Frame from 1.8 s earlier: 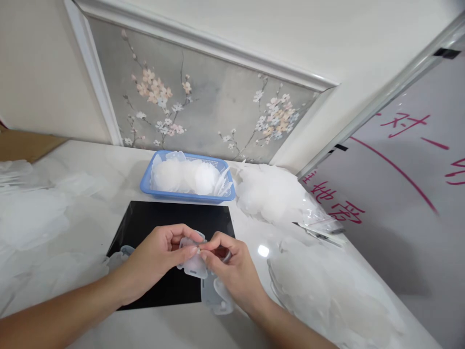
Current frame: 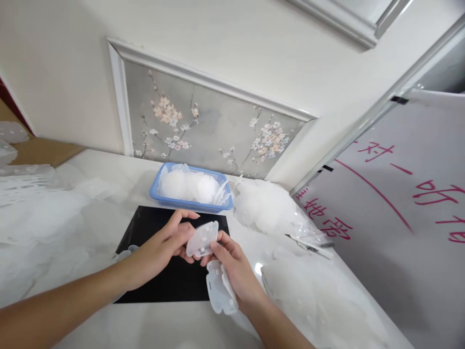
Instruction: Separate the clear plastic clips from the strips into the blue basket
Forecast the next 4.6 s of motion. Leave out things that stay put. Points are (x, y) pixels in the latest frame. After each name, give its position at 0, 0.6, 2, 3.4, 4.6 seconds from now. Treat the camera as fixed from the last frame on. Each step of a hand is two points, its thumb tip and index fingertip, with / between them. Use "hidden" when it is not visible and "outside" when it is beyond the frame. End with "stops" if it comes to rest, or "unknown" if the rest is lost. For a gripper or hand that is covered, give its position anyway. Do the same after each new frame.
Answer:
small stack of clear plastic clips: (221, 288) (215, 298) (275, 291) (208, 283) (208, 268)
clear plastic clip: (203, 239) (202, 253) hidden hidden hidden
clear plastic clip: hidden hidden (134, 264) (183, 236) hidden
left hand: (194, 227)/(198, 222) (210, 252)/(203, 252) (112, 271)/(145, 247) (186, 225)/(190, 225) (190, 236)/(197, 218)
right hand: (210, 238)/(211, 249) (209, 246)/(202, 256) (254, 261)/(261, 263) (201, 243)/(202, 248) (196, 255)/(196, 241)

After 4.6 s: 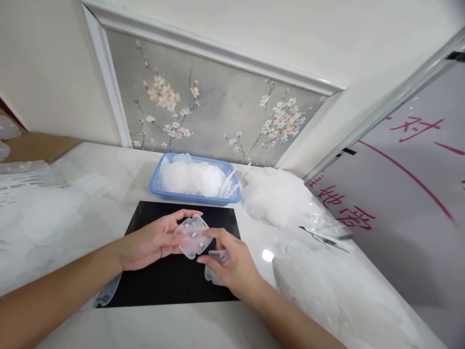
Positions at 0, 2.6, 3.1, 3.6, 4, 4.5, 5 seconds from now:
small stack of clear plastic clips: (214, 269) (230, 173) hidden hidden hidden hidden hidden
heap of clear plastic clips: hidden outside outside outside outside (96, 258) (165, 233)
right hand: (201, 254)/(201, 239) (222, 145)/(221, 156) (190, 154)/(190, 164) (40, 317)/(20, 289) (8, 257)/(1, 219) (133, 239)/(118, 224) (210, 253)/(215, 208)

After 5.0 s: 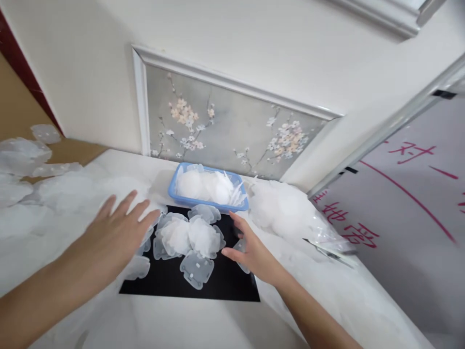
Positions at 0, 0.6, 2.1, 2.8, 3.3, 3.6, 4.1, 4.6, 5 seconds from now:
small stack of clear plastic clips: (243, 254) (238, 241) (253, 244) (249, 243) (243, 242) (245, 243) (245, 260) (257, 261) (257, 261)
clear plastic clip: hidden hidden (214, 243) (214, 243) (241, 243) (245, 242) hidden hidden hidden
clear plastic clip: hidden hidden hidden hidden hidden hidden (218, 243) (231, 243) (232, 242)
left hand: (142, 231)/(160, 218) (199, 239)/(211, 234) (206, 215)/(222, 226) (206, 214)/(222, 227) (220, 236)/(228, 242) (214, 251)/(215, 238) (216, 246)/(217, 253) (204, 244)/(210, 240) (199, 235)/(205, 231)
right hand: (223, 252)/(227, 213) (246, 233)/(241, 232) (249, 233)/(259, 243) (266, 221)/(247, 224) (242, 238)/(231, 234) (259, 222)/(241, 224) (231, 254)/(230, 237) (244, 235)/(236, 236) (245, 236)/(238, 238)

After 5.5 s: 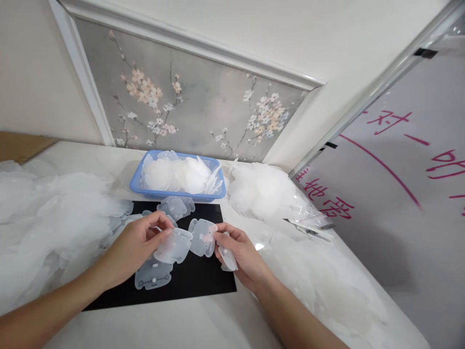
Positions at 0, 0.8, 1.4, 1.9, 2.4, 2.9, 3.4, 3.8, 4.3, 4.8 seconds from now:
small stack of clear plastic clips: (227, 257) (226, 246) (213, 266) (246, 255) (233, 263) (219, 272) (223, 277) (225, 262) (212, 272) (235, 273)
clear plastic clip: (202, 238) (217, 241) hidden hidden hidden hidden hidden hidden hidden hidden
clear plastic clip: (173, 245) (179, 235) (183, 242) (224, 206) hidden hidden hidden hidden hidden hidden
clear plastic clip: hidden hidden hidden (168, 241) (171, 240) (179, 241) (194, 243) (216, 259) hidden hidden
clear plastic clip: (153, 272) (153, 272) (153, 272) (153, 272) (153, 272) (153, 272) (159, 280) (170, 253) (174, 249) (199, 237)
left hand: (176, 229)/(170, 234) (170, 218)/(173, 218) (172, 222)/(178, 223) (171, 240)/(179, 231) (167, 238)/(179, 230) (169, 249)/(182, 219) (165, 271)/(185, 231) (176, 242)/(179, 241) (170, 219)/(181, 227) (167, 241)/(169, 242)
right hand: (213, 231)/(213, 233) (221, 223)/(225, 236) (202, 255)/(194, 235) (234, 213)/(234, 219) unknown

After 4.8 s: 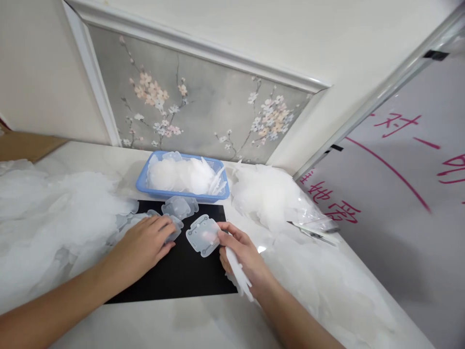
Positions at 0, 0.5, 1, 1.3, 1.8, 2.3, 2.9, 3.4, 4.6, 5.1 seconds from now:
small stack of clear plastic clips: (238, 272) (230, 267) (213, 276) (230, 273) (238, 265) (222, 267) (222, 283) (238, 273) (224, 284) (235, 279)
clear plastic clip: (203, 236) (219, 254) hidden hidden hidden hidden hidden hidden hidden hidden
clear plastic clip: (170, 228) (174, 238) (181, 247) (201, 236) (209, 231) hidden hidden hidden hidden hidden
clear plastic clip: (177, 207) (177, 207) (177, 207) (177, 207) (182, 211) (189, 232) (199, 241) (208, 233) hidden hidden
clear plastic clip: hidden hidden hidden (188, 206) (188, 206) (188, 206) (188, 206) (187, 208) (193, 238) (200, 234)
left hand: (171, 239)/(173, 240) (172, 214)/(164, 230) (178, 219)/(169, 238) (172, 210)/(165, 206) (176, 210)/(172, 203) (182, 218)/(185, 208) (174, 227)/(182, 212) (181, 211)/(183, 204) (166, 247)/(182, 235) (156, 248)/(173, 244)
right hand: (217, 228)/(214, 230) (216, 229)/(223, 245) (199, 259)/(190, 253) (215, 229)/(219, 252) (224, 225)/(226, 243) (211, 247)/(218, 241) (210, 238)/(211, 245) (222, 232)/(212, 224) (207, 239)/(207, 247) (215, 233)/(204, 245)

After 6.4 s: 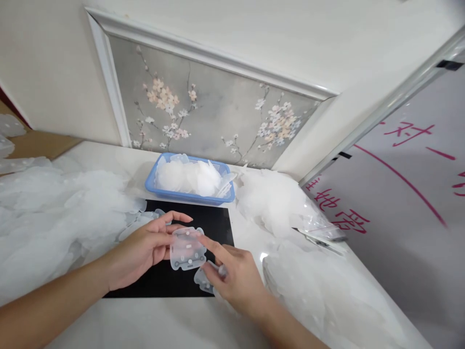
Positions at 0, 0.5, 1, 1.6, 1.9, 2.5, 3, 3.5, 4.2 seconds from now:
small stack of clear plastic clips: (211, 278) (232, 288) (205, 214) (190, 172) (190, 173) hidden hidden hidden hidden
clear plastic clip: (187, 248) (202, 243) hidden hidden hidden hidden hidden hidden hidden
clear plastic clip: hidden (163, 242) (159, 244) (157, 249) (153, 250) (159, 244) (178, 227) (199, 233) hidden
clear plastic clip: hidden hidden hidden hidden hidden hidden hidden (152, 237) (183, 251)
left hand: (184, 235)/(189, 219) (177, 230)/(185, 230) (165, 239)/(167, 241) (174, 238)/(168, 240) (164, 240)/(162, 245) (168, 229)/(168, 238) (174, 215)/(181, 220) (160, 240)/(174, 230) (177, 251)/(193, 221)
right hand: (203, 263)/(192, 239) (217, 237)/(220, 259) unknown

